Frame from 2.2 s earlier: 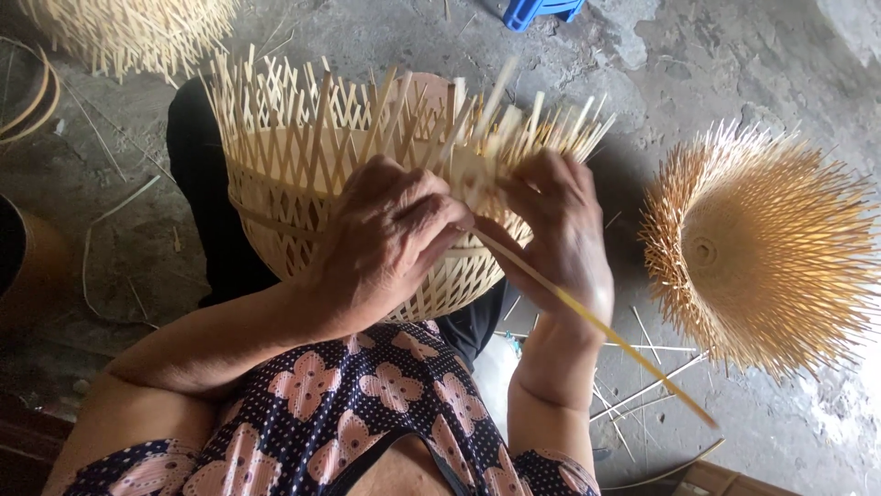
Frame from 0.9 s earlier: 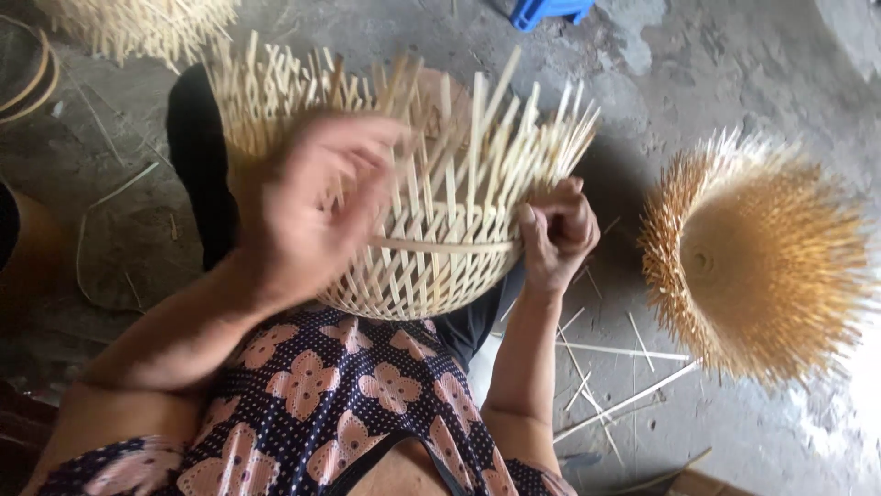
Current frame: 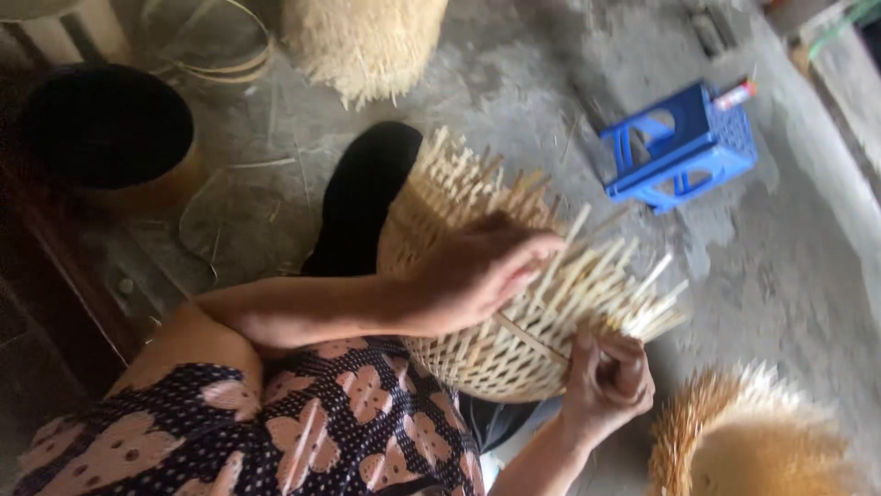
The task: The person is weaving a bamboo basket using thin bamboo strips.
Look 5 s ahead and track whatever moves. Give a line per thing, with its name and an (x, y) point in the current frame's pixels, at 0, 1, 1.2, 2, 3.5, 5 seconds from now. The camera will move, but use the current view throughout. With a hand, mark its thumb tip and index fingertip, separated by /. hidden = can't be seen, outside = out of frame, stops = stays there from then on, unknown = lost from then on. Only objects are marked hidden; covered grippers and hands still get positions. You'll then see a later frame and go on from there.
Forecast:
open-weave bamboo basket: (502, 282) (510, 281) (505, 285) (491, 293) (486, 298) (497, 301)
left hand: (532, 278)/(553, 248) (556, 277)/(552, 278) (557, 271)/(570, 246) (562, 303)/(581, 258) (581, 331)/(618, 278) (554, 394)/(582, 338)
right hand: (586, 331)/(590, 350) (584, 322)/(595, 339) (583, 326)/(592, 339) (579, 327)/(586, 346) (583, 333)/(592, 347) (604, 350)/(609, 361)

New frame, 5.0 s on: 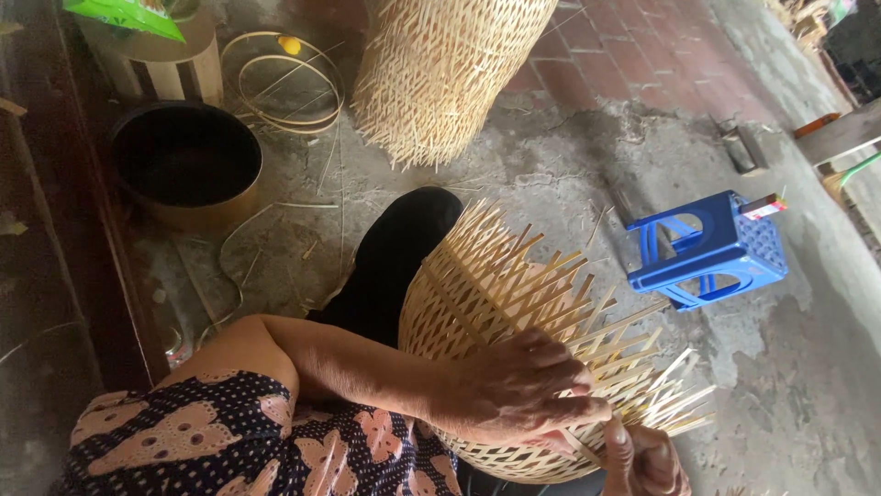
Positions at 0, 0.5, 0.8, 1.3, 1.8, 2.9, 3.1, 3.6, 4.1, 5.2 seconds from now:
open-weave bamboo basket: (520, 355) (516, 358) (518, 354) (530, 349) (605, 355) (560, 382) (549, 368) (571, 369) (565, 373) (541, 378)
thin bamboo weaving strip: hidden (609, 434) (630, 454) (672, 480) (638, 414) outside (630, 479) (654, 492) outside outside
left hand: (568, 459)/(605, 408) (574, 447)/(595, 400) (572, 450)/(593, 399) (571, 452)/(591, 424) (504, 352)/(516, 330) (488, 252)/(489, 239) (528, 336)/(541, 323) (585, 444)/(602, 421) (590, 440)/(598, 420) (583, 444)/(583, 427)
right hand: (616, 426)/(619, 438) (604, 431)/(603, 447) (598, 472)/(619, 437) (609, 458)/(646, 430) (647, 439)/(679, 420) outside/(661, 469) (649, 482)/(676, 459) (645, 454)/(661, 449) (628, 429)/(652, 433) (635, 473)/(654, 456)

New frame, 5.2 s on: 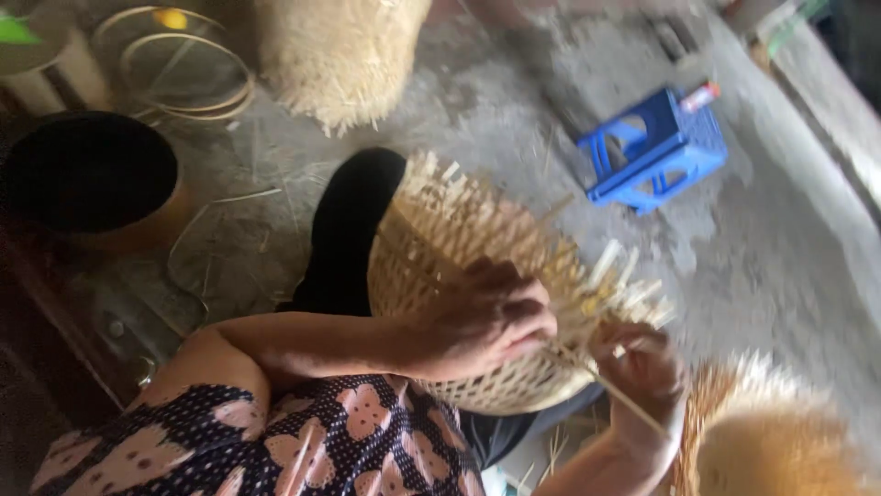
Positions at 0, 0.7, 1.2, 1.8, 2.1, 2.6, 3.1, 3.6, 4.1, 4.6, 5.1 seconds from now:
open-weave bamboo basket: (489, 296) (481, 309) (480, 306) (486, 305) (483, 307) (496, 273) (507, 273) (474, 286) (504, 268) (512, 272) (517, 269)
thin bamboo weaving strip: (614, 393) (605, 393) (602, 390) (599, 383) (602, 387) (593, 390) (595, 396) (586, 395) (628, 340) (593, 316) (603, 315)
left hand: (541, 347)/(538, 330) (538, 353)/(541, 332) (538, 351)/(540, 333) (542, 351)/(543, 334) (542, 349)/(542, 336) (538, 338)/(533, 320) (542, 336)/(540, 317) (537, 341)/(537, 324) (540, 323)/(551, 316) (546, 318)/(552, 301) (551, 311)/(553, 295)
right hand: (590, 358)/(606, 337) (571, 340)/(594, 317) (570, 340)/(584, 322) (567, 348)/(579, 328) (582, 343)/(597, 336) (572, 313)/(590, 307) (571, 326)/(589, 316) (555, 319)/(559, 303) (556, 350)/(572, 337) (622, 333)/(647, 314) (640, 317)/(658, 330)

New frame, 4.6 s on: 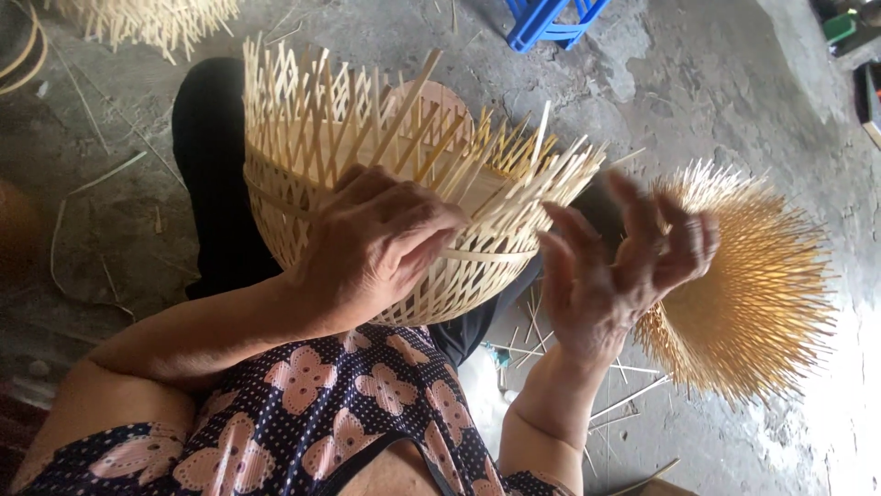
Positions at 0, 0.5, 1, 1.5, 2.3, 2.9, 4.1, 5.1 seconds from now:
open-weave bamboo basket: (399, 200) (403, 195) (400, 195) (408, 201) (404, 202) (403, 196) (423, 195) (393, 208)
thin bamboo weaving strip: (502, 220) (511, 217) (493, 222) (498, 229) (495, 229) (494, 223) (500, 224) (487, 237)
left hand: (455, 238)/(452, 219) (456, 230)/(451, 212) (457, 214)/(434, 212) (454, 223)/(437, 215) (466, 209)/(443, 209) (477, 210)/(456, 196) (458, 322)/(485, 248) (214, 118)/(208, 97)
right hand: (538, 228)/(558, 198) (548, 207)/(572, 214) (520, 226)/(530, 235) (527, 229)/(542, 230) (518, 228)/(530, 237) (511, 227)/(528, 231) (523, 226)/(539, 227) (518, 245)/(528, 254)

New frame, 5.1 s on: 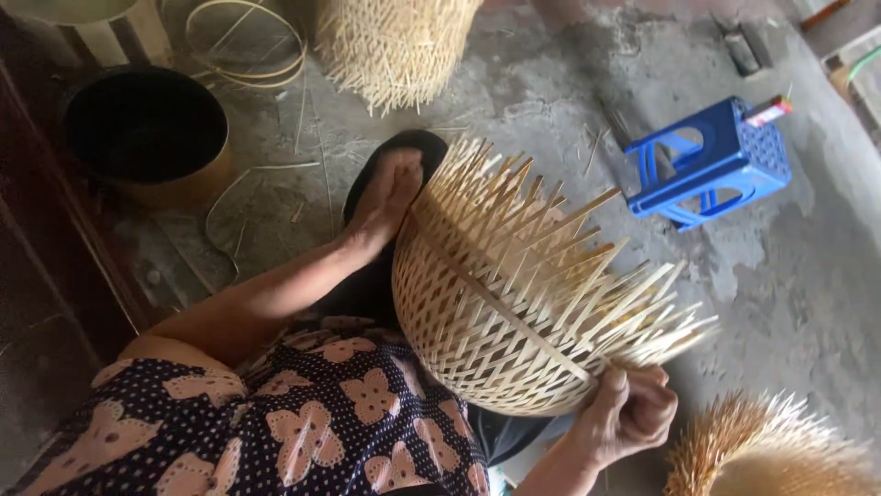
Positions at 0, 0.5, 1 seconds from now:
left hand: (420, 174)/(418, 159) (455, 193)/(458, 181) (560, 276)/(592, 213)
right hand: (614, 372)/(618, 385) (608, 355)/(611, 375) (606, 351)/(613, 375)

